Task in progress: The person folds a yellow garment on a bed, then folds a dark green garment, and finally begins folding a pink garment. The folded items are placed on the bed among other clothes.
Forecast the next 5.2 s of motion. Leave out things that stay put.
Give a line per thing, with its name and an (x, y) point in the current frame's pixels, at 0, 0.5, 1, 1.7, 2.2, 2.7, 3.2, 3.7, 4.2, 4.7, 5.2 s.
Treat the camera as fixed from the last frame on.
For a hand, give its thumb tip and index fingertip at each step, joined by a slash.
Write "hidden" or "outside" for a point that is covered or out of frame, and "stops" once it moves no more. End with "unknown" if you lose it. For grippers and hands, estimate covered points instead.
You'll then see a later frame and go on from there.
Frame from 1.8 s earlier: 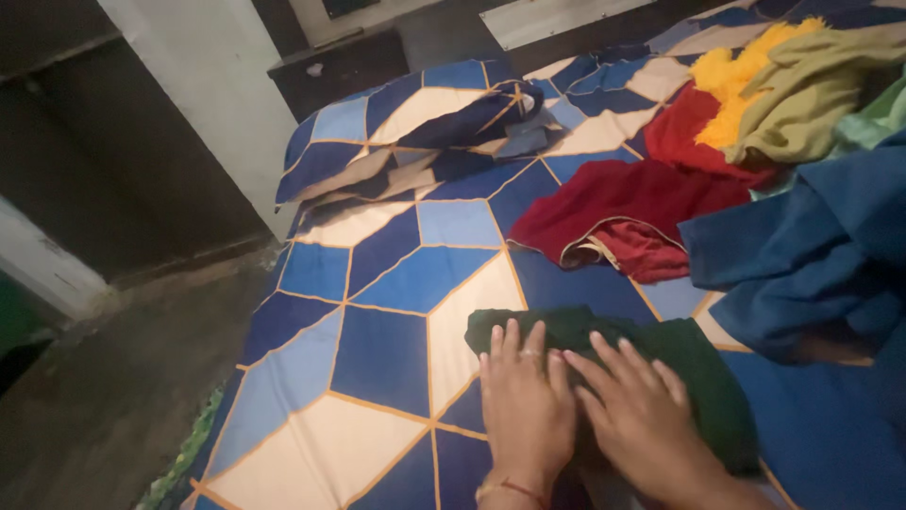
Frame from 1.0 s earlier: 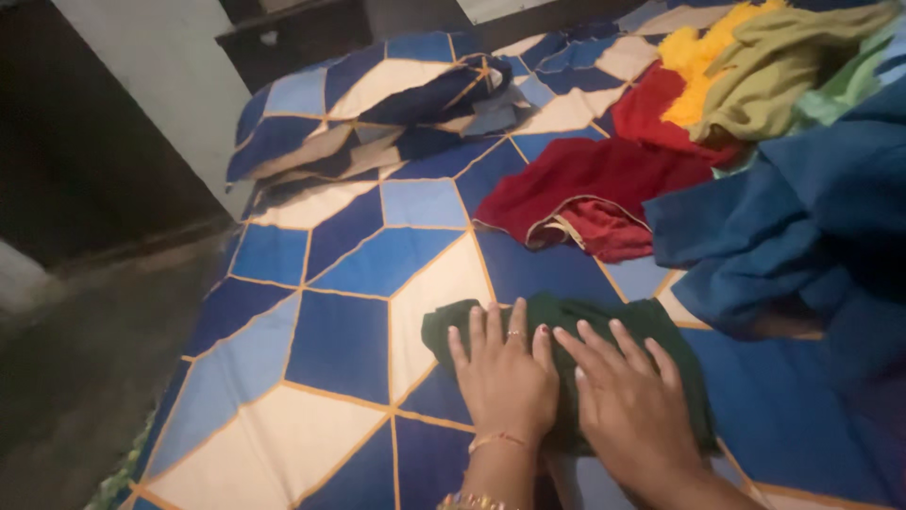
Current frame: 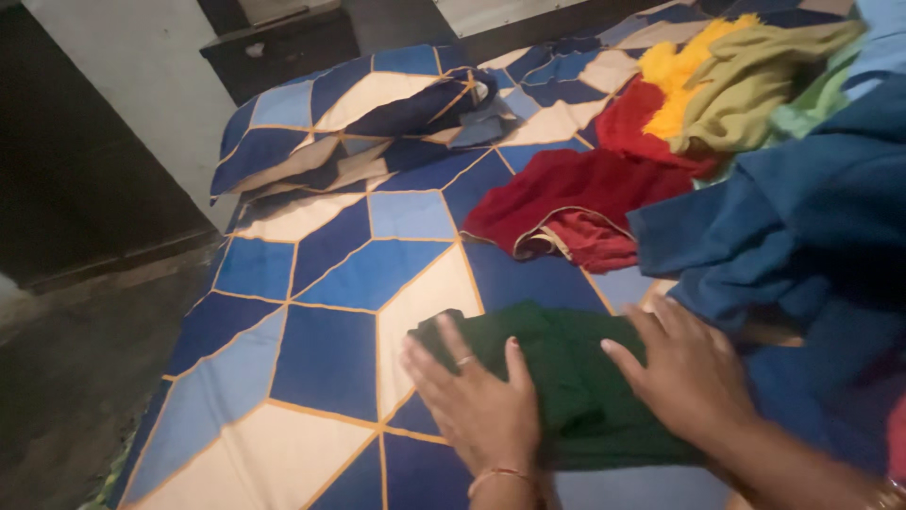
dark green garment: (569, 385) (554, 388) (559, 412) (494, 402) (572, 341) (748, 262) hidden hidden hidden hidden hidden
left hand: (507, 340)/(435, 317) (487, 367)/(479, 370) (479, 407)/(484, 399) (513, 456)/(496, 414) (582, 406)/(554, 360) (657, 301)/(585, 269) unknown
right hand: (609, 348)/(626, 300) (633, 394)/(649, 387) (647, 372)/(630, 372) (523, 454)/(513, 409) (520, 376)/(525, 370) (814, 252)/(757, 233) unknown

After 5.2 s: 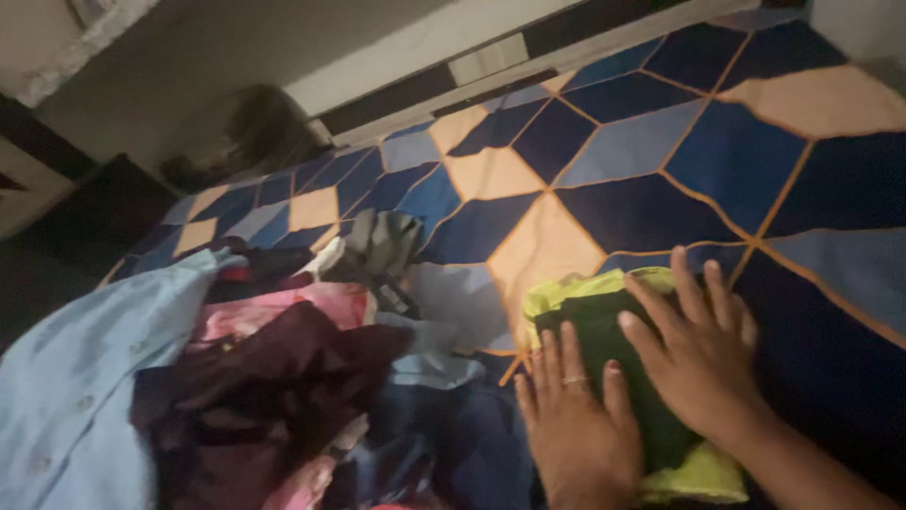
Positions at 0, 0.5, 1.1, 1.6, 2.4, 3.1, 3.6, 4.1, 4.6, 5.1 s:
dark green garment: (623, 368) (655, 341) (621, 374) (602, 377) (581, 353) (581, 353) hidden hidden hidden hidden
coral pink garment: (320, 503) (320, 503) (320, 503) (320, 503) (320, 503) outside outside outside outside outside
left hand: (612, 366)/(559, 323) (647, 347)/(628, 297) (583, 356)/(542, 331) (560, 384)/(544, 359) (304, 465)/(311, 429) outside outside unknown
right hand: (628, 326)/(631, 278) (638, 337)/(644, 289) (627, 331)/(633, 287) (623, 334)/(628, 291) (575, 309)/(586, 255) outside outside unknown

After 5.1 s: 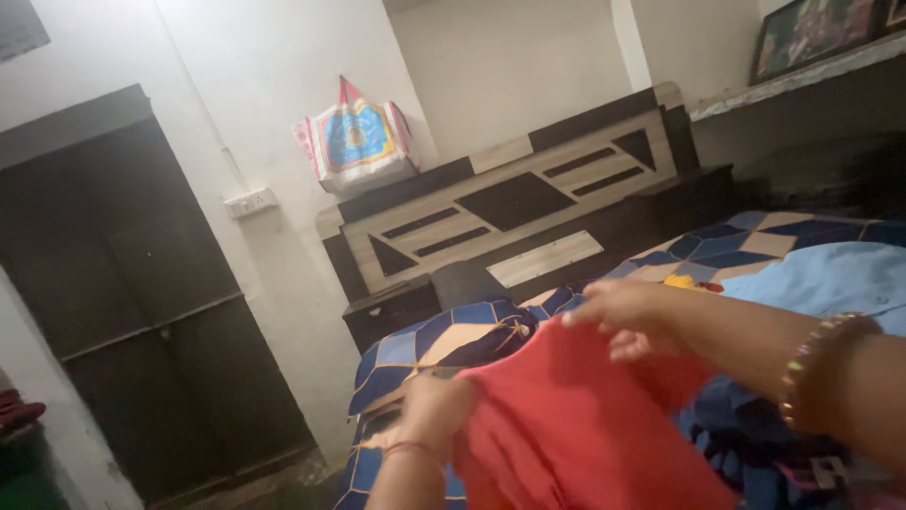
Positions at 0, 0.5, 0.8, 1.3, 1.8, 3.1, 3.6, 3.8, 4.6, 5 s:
coral pink garment: (573, 425) (583, 453) (601, 435) (626, 421) (595, 442) (593, 412) (573, 412) (582, 420) (591, 418) (562, 417)
left hand: (472, 381)/(463, 381) (532, 331)/(542, 336) (574, 354)/(546, 344) (598, 434)/(592, 438) (546, 364)/(541, 373) (485, 389)/(502, 388) (442, 346)/(464, 352) (450, 347)/(459, 357) (551, 306)/(570, 295) (536, 362)/(527, 360)
right hand: (570, 317)/(581, 298) (536, 374)/(538, 355) (572, 331)/(564, 332) (580, 303)/(561, 278) (603, 382)/(590, 341) (641, 270)/(632, 291) (639, 276)/(637, 314) (640, 287)/(631, 325) (552, 286)/(555, 304) (581, 276)/(576, 293)

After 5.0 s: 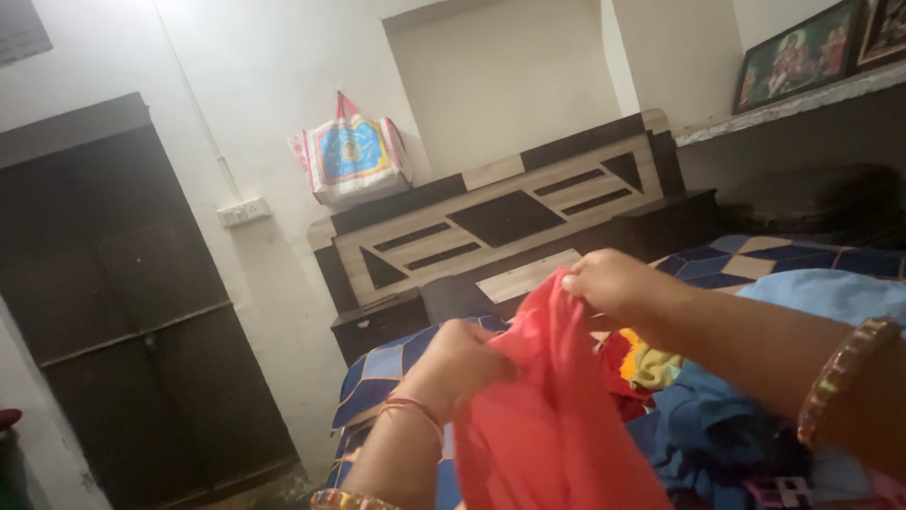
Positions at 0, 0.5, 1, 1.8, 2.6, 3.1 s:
coral pink garment: (545, 418) (535, 443) (558, 428) (516, 444) (504, 476) (480, 420)
left hand: (519, 364)/(510, 362) (510, 308)/(511, 341) (529, 348)/(538, 324) (492, 341)/(499, 331) (373, 460)/(357, 466) (359, 361)/(383, 346)
right hand: (564, 281)/(560, 297) (511, 317)/(519, 313) (523, 314)/(505, 306) (490, 400)/(480, 382) (612, 438)/(619, 431) (543, 328)/(518, 325)

